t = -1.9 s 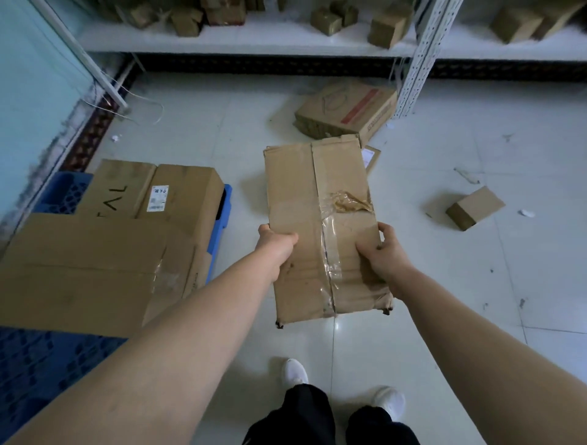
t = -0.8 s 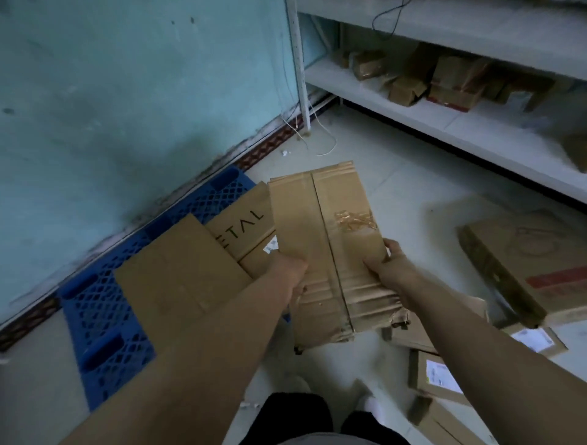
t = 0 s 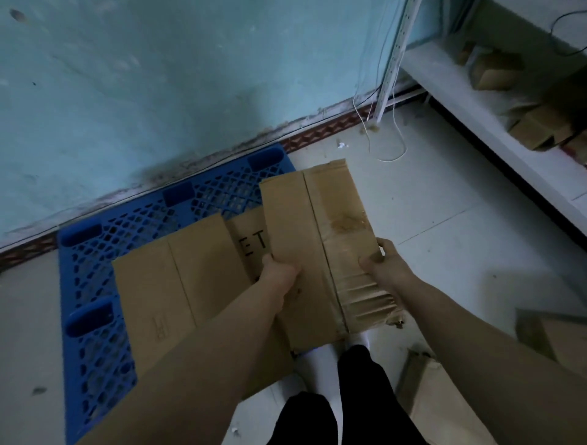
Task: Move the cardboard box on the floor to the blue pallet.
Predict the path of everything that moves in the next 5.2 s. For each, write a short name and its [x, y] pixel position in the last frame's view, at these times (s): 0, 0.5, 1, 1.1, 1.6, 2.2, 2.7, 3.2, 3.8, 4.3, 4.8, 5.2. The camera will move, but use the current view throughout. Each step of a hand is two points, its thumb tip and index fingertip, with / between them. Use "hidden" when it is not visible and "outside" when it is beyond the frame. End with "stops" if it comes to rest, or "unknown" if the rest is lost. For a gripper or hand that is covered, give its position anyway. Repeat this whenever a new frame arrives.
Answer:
taped cardboard box with white label and torn patch: [327, 252] [300, 206] [291, 208] [292, 213] [302, 217] [284, 214] [285, 215] [311, 263] [319, 285] [320, 291] [321, 285] [325, 288]
left hand: [298, 261]/[276, 256] [309, 239]/[294, 243] [321, 250]/[319, 256] [318, 253]/[321, 259] [288, 246]/[270, 230] [287, 249]/[260, 229] [286, 240]/[246, 231] [311, 288]/[261, 291] [309, 301]/[275, 303] [291, 307]/[277, 274] [256, 354]/[225, 332] [186, 399]/[143, 386]
right hand: [361, 257]/[371, 238] [326, 191]/[321, 172] [310, 205]/[295, 199] [316, 224]/[302, 216] [335, 237]/[353, 205] [322, 226]/[332, 196] [322, 220]/[342, 198] [365, 265]/[376, 250] [373, 289]/[385, 275] [369, 283]/[374, 264] [308, 300]/[307, 271] [271, 404]/[239, 342]

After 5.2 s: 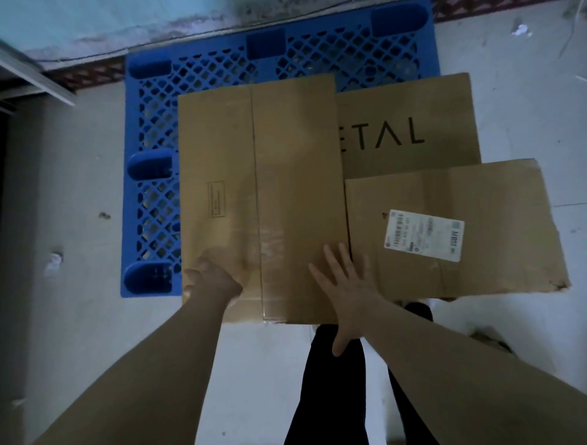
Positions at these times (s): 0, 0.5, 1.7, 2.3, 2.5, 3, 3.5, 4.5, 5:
worn creased plain cardboard box: [502, 404] [502, 404] [502, 404] [502, 404] [502, 404] [502, 404] [503, 413] [490, 398] outside
left hand: [235, 293]/[191, 261] [239, 296]/[180, 264] [347, 262]/[347, 257] outside outside outside [520, 393]/[524, 373] [551, 407]/[545, 379] outside
right hand: [334, 345]/[312, 258] [334, 337]/[307, 256] [444, 296]/[431, 288] outside outside outside outside outside outside

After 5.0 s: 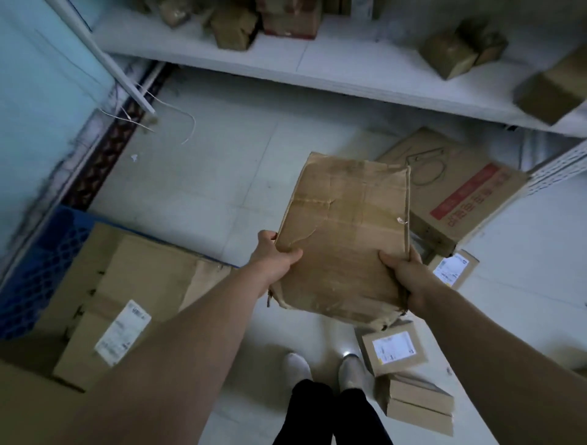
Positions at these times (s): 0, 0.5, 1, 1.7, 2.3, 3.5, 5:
worn creased plain cardboard box: [344, 237] [290, 172] [210, 92] [56, 117] outside [48, 271] [74, 283]
left hand: [301, 246]/[275, 234] [194, 189]/[179, 182] [134, 56]/[121, 81] [17, 113]/[8, 152] outside [67, 227]/[77, 248] [104, 262]/[96, 288]
right hand: [378, 252]/[391, 240] [314, 155]/[345, 153] [206, 11]/[233, 17] [11, 39]/[29, 35] outside [13, 232]/[4, 246] [98, 229]/[49, 250]

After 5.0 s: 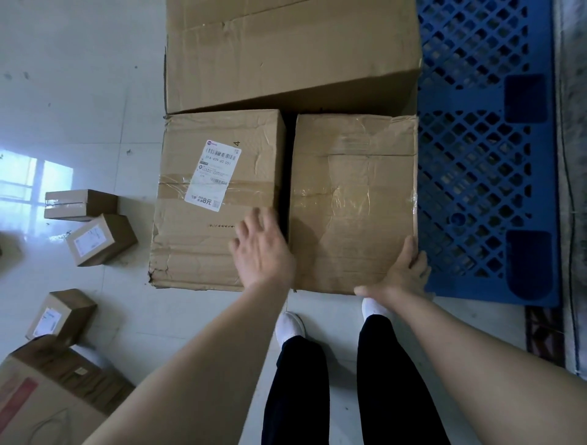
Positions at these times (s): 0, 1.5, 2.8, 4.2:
left hand: [272, 244]/[266, 209] [270, 181]/[274, 143] outside outside
right hand: [357, 287]/[416, 236] [385, 187]/[411, 146] outside [326, 427]/[301, 439]

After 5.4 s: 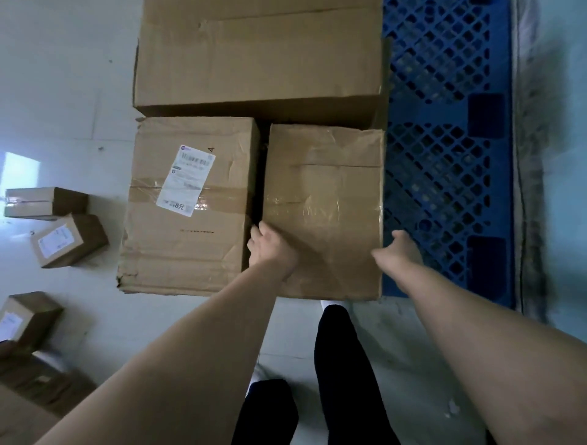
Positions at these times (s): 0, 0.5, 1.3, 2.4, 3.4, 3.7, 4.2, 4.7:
worn creased plain cardboard box: [323, 211] [330, 208] [346, 227] [347, 207] [351, 175] [345, 205] [346, 234] [342, 222]
left hand: [285, 248]/[259, 222] [293, 247]/[262, 230] [307, 262]/[283, 241] [329, 264]/[315, 258] [298, 220]/[280, 216] [298, 235]/[269, 226] [309, 241]/[279, 245] [156, 210]/[143, 191]
right hand: [379, 250]/[396, 231] [375, 250]/[383, 238] [388, 266]/[418, 252] [387, 202]/[417, 159] [395, 216]/[444, 190] [395, 257]/[443, 227] [381, 229]/[419, 212] [254, 216]/[261, 204]

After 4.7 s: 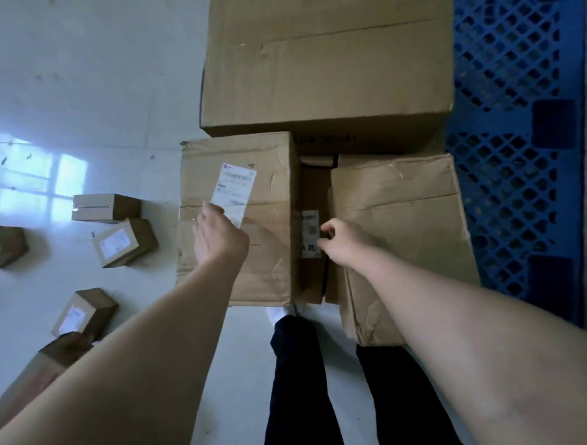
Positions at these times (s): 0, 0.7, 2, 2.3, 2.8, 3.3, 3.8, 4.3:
taped cardboard box with white label and torn patch: [237, 218] [261, 230] [242, 235] [235, 223] [238, 218] stops
worn creased plain cardboard box: [404, 243] [404, 243] [404, 243] [404, 243] [404, 243] [404, 243] [403, 248] [375, 236]
left hand: [229, 230]/[216, 211] [233, 243]/[215, 241] [233, 233]/[179, 221] [224, 220]/[194, 223] [222, 222]/[199, 216] [300, 195]/[304, 165] [375, 262]/[346, 254] [357, 244]/[314, 232]
right hand: [319, 237]/[323, 223] [295, 251]/[322, 244] [261, 196]/[293, 215] [233, 245]/[286, 214] [264, 235]/[294, 198] [340, 226]/[359, 220] [431, 270]/[472, 264] [411, 267]/[439, 253]

